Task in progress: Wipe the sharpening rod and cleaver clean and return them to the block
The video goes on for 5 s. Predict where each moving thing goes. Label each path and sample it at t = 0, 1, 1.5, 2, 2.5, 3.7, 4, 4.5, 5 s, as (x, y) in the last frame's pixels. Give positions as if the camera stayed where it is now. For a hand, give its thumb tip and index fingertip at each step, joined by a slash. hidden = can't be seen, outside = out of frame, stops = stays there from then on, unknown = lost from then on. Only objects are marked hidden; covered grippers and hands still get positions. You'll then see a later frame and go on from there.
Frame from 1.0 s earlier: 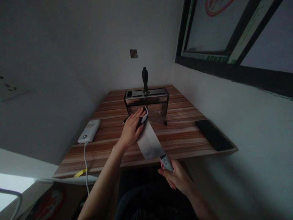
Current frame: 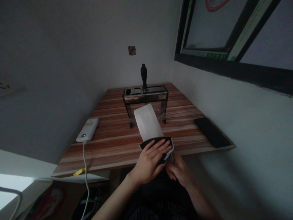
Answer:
steel cleaver: (153, 131) (149, 133) (149, 136) (151, 136) (153, 131) (147, 134) (150, 138) stops
dark cloth with white trim: (157, 149) (148, 132) (140, 117) (144, 126) (158, 149) (145, 133) (139, 121) (136, 116) (144, 127)
left hand: (164, 162)/(171, 148) (154, 143)/(160, 131) (146, 124)/(150, 114) (152, 135)/(156, 123) (162, 159)/(170, 146) (151, 144)/(158, 132) (146, 130)/(151, 119) (143, 123)/(147, 111) (151, 136)/(156, 125)
right hand: (161, 158)/(163, 156) (159, 161)/(161, 162) (158, 164)/(162, 164) (159, 163)/(163, 163) (160, 160)/(162, 160) (158, 165)/(161, 165) stops

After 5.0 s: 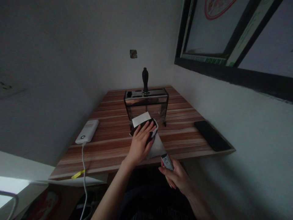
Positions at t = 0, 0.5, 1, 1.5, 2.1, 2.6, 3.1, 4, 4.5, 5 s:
steel cleaver: (150, 138) (153, 133) (154, 135) (148, 136) (149, 140) (149, 138) (153, 132) (151, 132) (150, 131) (149, 129)
dark cloth with white trim: (145, 130) (158, 148) (161, 153) (146, 136) (137, 119) (143, 126) (158, 146) (157, 146) (155, 143) (153, 139)
left hand: (151, 139)/(156, 127) (165, 161)/(172, 148) (165, 166)/(174, 152) (154, 146)/(158, 133) (144, 126)/(146, 113) (150, 135)/(154, 122) (164, 160)/(172, 145) (163, 158)/(170, 144) (162, 155)/(168, 141) (160, 150)/(165, 135)
right hand: (159, 167)/(162, 167) (162, 164)/(165, 161) (164, 164)/(166, 162) (159, 167)/(162, 166) (159, 168)/(162, 167) (160, 167)/(163, 166) (163, 164)/(165, 162) (161, 165)/(162, 161) stops

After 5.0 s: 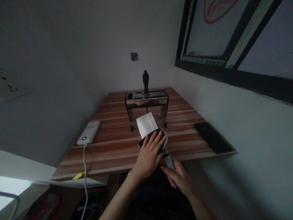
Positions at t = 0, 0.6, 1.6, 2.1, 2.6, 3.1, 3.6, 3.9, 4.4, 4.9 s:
steel cleaver: (150, 130) (150, 141) (155, 136) (156, 136) (151, 135) (151, 141) (153, 141) (154, 137) (157, 135) (155, 131)
dark cloth with white trim: (154, 141) (139, 121) (161, 153) (161, 153) (153, 140) (141, 122) (143, 122) (151, 134) (164, 152) (160, 146)
left hand: (161, 152)/(166, 137) (146, 128)/(149, 115) (165, 167)/(175, 153) (165, 167)/(175, 154) (159, 152)/(166, 139) (148, 130)/(151, 118) (150, 131)/(154, 119) (157, 145)/(163, 132) (169, 166)/(178, 152) (166, 159)/(174, 145)
right hand: (161, 165)/(163, 164) (159, 168)/(162, 168) (164, 165)/(167, 166) (164, 165)/(167, 165) (162, 166)/(164, 165) (160, 168)/(163, 168) (161, 167)/(164, 167) (162, 165)/(165, 165) (167, 164)/(169, 163) (164, 164)/(165, 163)

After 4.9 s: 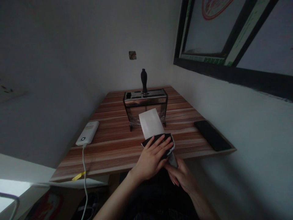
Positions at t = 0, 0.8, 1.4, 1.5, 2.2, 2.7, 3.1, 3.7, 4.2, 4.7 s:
steel cleaver: (154, 131) (152, 140) (152, 141) (152, 140) (155, 136) (154, 135) (150, 134) (149, 140) (151, 141) (152, 130)
dark cloth with white trim: (159, 145) (142, 120) (141, 122) (143, 124) (162, 152) (161, 151) (151, 138) (139, 119) (141, 123) (157, 144)
left hand: (165, 158)/(173, 144) (149, 129)/(154, 118) (148, 131)/(152, 118) (151, 133)/(155, 121) (168, 167)/(176, 152) (167, 165)/(175, 151) (157, 149)/(164, 136) (146, 126)/(149, 114) (148, 131)/(152, 120) (164, 157)/(171, 143)
right hand: (164, 163)/(165, 162) (160, 167)/(163, 168) (160, 168)/(163, 167) (160, 167)/(163, 167) (164, 164)/(167, 164) (164, 165)/(166, 163) (161, 166)/(163, 165) (160, 167)/(162, 167) (160, 167)/(162, 167) (164, 164)/(165, 162)

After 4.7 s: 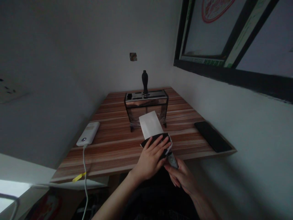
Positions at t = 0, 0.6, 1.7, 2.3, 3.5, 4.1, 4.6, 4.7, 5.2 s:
steel cleaver: (153, 131) (156, 135) (148, 142) (145, 140) (147, 132) (145, 132) (149, 133) stops
dark cloth with white trim: (157, 145) (161, 151) (133, 121) (147, 153) (148, 139) (158, 138) (137, 128) (133, 125) (133, 126)
left hand: (164, 158)/(171, 144) (167, 165)/(175, 151) (139, 127)/(137, 114) (139, 143)/(145, 139) (154, 147)/(153, 134) (169, 146)/(170, 132) (147, 131)/(146, 118) (142, 128)/(140, 116) (143, 128)/(140, 116)
right hand: (165, 165)/(166, 163) (165, 164)/(166, 163) (161, 165)/(158, 168) (159, 164)/(160, 158) (162, 151)/(164, 148) (168, 147)/(165, 147) (163, 148)/(164, 146) stops

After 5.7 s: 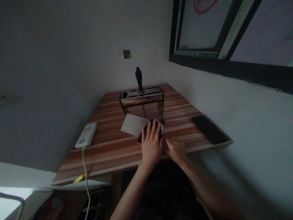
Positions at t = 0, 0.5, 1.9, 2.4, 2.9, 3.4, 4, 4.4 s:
steel cleaver: (141, 128) (144, 129) (145, 128) (146, 128) (145, 128) (143, 129) (147, 129) (145, 129)
dark cloth with white trim: (151, 132) (158, 135) (127, 123) (145, 128) (158, 135) (155, 133) (137, 127) (125, 123)
left hand: (161, 137)/(161, 124) (167, 142)/(168, 129) (136, 123)/(133, 112) (156, 133)/(155, 121) (169, 142)/(169, 130) (166, 140)/(167, 127) unknown

